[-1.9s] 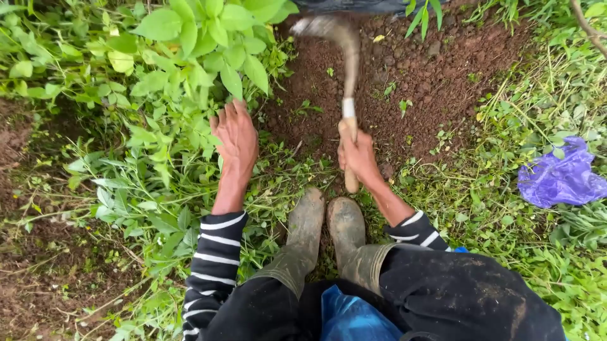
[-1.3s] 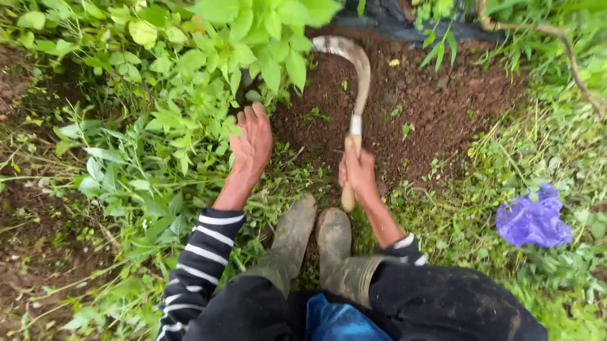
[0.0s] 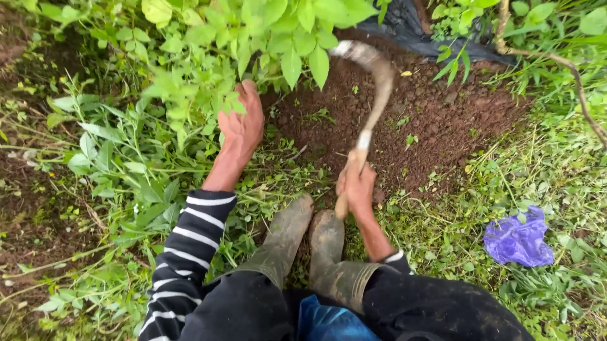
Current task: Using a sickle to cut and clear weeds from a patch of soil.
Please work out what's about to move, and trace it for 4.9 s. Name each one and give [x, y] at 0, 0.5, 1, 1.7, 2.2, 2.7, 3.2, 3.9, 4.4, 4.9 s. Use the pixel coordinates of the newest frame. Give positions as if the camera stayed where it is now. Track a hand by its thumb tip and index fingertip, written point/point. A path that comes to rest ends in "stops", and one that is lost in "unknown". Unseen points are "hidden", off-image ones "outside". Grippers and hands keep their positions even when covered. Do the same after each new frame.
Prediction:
curved sickle with wooden handle: [367, 131] [348, 130] [362, 117] [360, 117] [355, 108] [342, 133] [347, 112] [337, 121] [348, 119] [356, 122]
bunch of leafy green weeds: [197, 95] [200, 95] [204, 100] [208, 102] [206, 107] [201, 101] [203, 101] [202, 104] [201, 99] [204, 100]
left hand: [255, 99]/[253, 102] [256, 104]/[254, 105] [260, 111]/[257, 111] [259, 135]/[261, 122] [262, 129]/[252, 122] [261, 118]/[246, 117] [254, 137]/[260, 131] [253, 133]/[250, 132] [242, 131]/[240, 125] [246, 138]/[246, 139]
right hand: [354, 157]/[342, 170] [339, 155]/[331, 171] [348, 142]/[342, 158] [347, 142]/[340, 159] [344, 132]/[338, 150] [333, 158]/[329, 174] [337, 142]/[332, 156] [332, 147]/[331, 164] [331, 145]/[333, 159] [340, 149]/[339, 159]

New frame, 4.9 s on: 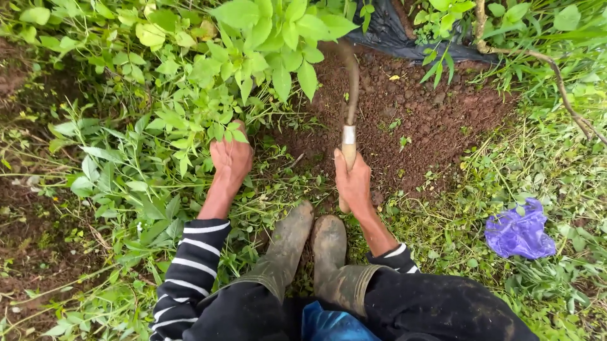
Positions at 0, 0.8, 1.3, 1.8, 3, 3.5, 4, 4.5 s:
curved sickle with wooden handle: [350, 126] [347, 142] [361, 130] [348, 139] [343, 127] [341, 115] [311, 142] [332, 119]
bunch of leafy green weeds: [201, 114] [201, 114] [200, 115] [199, 113] [203, 113] [202, 113] [209, 122] [221, 112]
left hand: [244, 148]/[244, 149] [239, 149]/[241, 150] [236, 151]/[237, 156] [237, 147]/[240, 154] [252, 154]/[252, 129] [258, 153]/[265, 138] [275, 128]/[280, 102] [267, 133]/[261, 128]
right hand: [336, 153]/[336, 163] [338, 170]/[335, 183] [344, 157]/[339, 166] [338, 167]/[334, 179] [334, 152]/[331, 168] [332, 141]/[327, 157] [310, 166]/[315, 181] [324, 141]/[322, 161]

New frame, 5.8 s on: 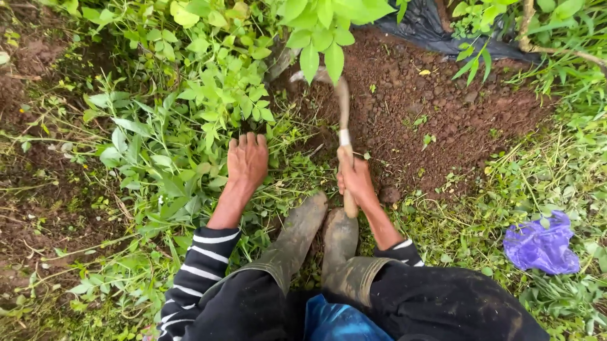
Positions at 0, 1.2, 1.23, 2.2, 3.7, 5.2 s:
curved sickle with wooden handle: [344, 131] [337, 132] [341, 134] [316, 159] [343, 137] [355, 133]
muddy clear plastic bag: [281, 62] [281, 62] [281, 62] [281, 62] [281, 62] [299, 144]
bunch of leafy green weeds: [226, 99] [229, 102] [229, 102] [230, 100] [247, 83] [247, 83]
left hand: [256, 153]/[259, 148] [308, 180]/[281, 126] [305, 179]/[282, 127] [264, 177]/[254, 150] [245, 175]/[242, 168] [290, 167]/[291, 172]
right hand: [340, 150]/[337, 173] [338, 151]/[338, 175] [342, 150]/[340, 174] [322, 173]/[325, 201] [321, 175]/[322, 178] [356, 177]/[357, 174]

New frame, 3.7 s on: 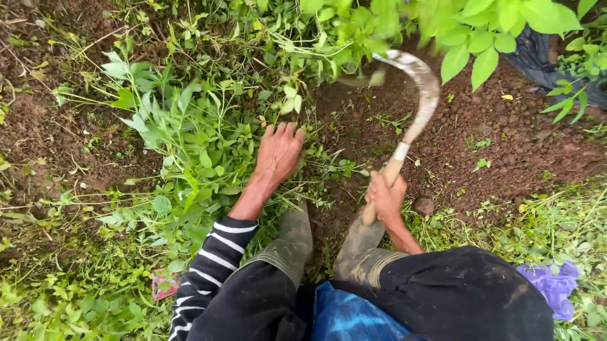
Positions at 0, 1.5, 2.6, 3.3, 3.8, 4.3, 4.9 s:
curved sickle with wooden handle: [408, 140] [423, 140] [434, 106] [443, 112] [444, 118] [422, 106] [418, 102]
muddy clear plastic bag: [362, 79] [354, 133] [344, 159] stops
bunch of leafy green weeds: [299, 52] [299, 52] [322, 88] [295, 93] [278, 79] [292, 68] [286, 62]
left hand: [296, 150]/[296, 143] [335, 153]/[335, 158] [370, 57]/[373, 50] [365, 85]/[366, 77] [348, 76]/[349, 73] [329, 98]/[327, 97] [314, 105]/[318, 102]
right hand: [373, 171]/[373, 175] [410, 183]/[411, 180] [416, 132]/[413, 139] [429, 136]/[420, 149] [424, 144]/[411, 153] [413, 134]/[399, 151] [410, 131]/[396, 152]

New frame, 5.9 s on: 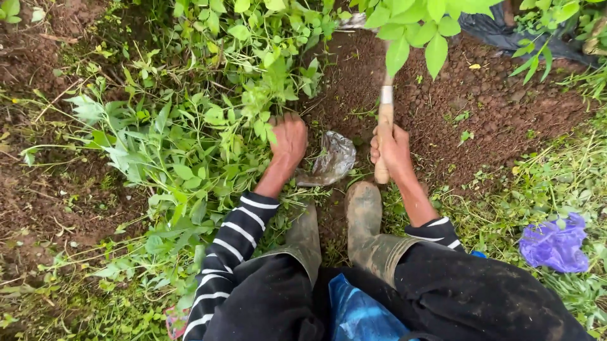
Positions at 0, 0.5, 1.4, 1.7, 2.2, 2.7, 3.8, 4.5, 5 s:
curved sickle with wooden handle: [387, 90] [360, 106] [358, 131] [377, 99] [325, 143] [333, 93] [298, 126] [245, 108] [236, 95]
bunch of leafy green weeds: [264, 97] [261, 95] [241, 80] [241, 94] [230, 110] [214, 132] [189, 170] [181, 192] [179, 189]
left hand: [299, 127]/[291, 122] [296, 138]/[297, 134] [285, 109]/[293, 83] [278, 120]/[277, 119] [259, 148]/[258, 148] [246, 152]/[247, 149] [229, 181]/[220, 159] [230, 177]/[202, 162] [229, 178]/[202, 161]
right hand: [379, 123]/[373, 135] [366, 134]/[363, 149] [364, 154]/[365, 174] [370, 135]/[366, 154] [342, 167]/[341, 179] [331, 131]/[331, 150] [304, 155]/[318, 155] [265, 134]/[269, 133] [262, 124]/[266, 122]

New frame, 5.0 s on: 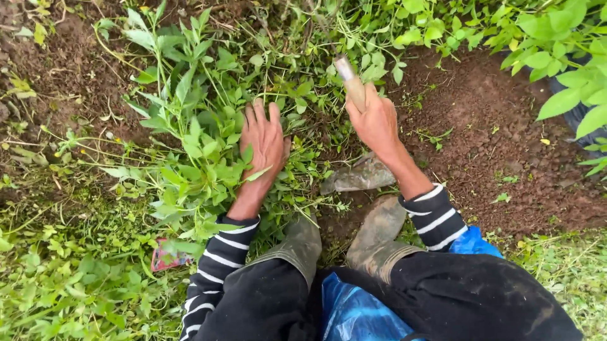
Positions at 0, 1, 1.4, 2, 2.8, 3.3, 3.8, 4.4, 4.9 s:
curved sickle with wooden handle: [341, 64] [328, 103] [342, 74] [327, 87] [361, 102] [375, 103] [405, 88] [396, 91] [405, 93]
bunch of leafy green weeds: [235, 128] [235, 127] [235, 126] [236, 127] [240, 125] [242, 125] [243, 119] [245, 117] [247, 113]
left hand: [286, 139]/[272, 112] [280, 104]/[263, 96] [284, 135]/[270, 107] [284, 134]/[271, 107] [288, 137]/[278, 118] [291, 136]/[279, 117] [291, 136]/[281, 115] [291, 139]/[290, 124] [303, 131]/[301, 120]
right hand: [351, 103]/[354, 103] [346, 137]/[351, 131] [347, 111]/[352, 103] [339, 130]/[343, 124] [362, 143]/[371, 134] [375, 132]/[379, 132] [395, 124]/[395, 127] [387, 135]/[389, 136] [384, 136]/[385, 138]

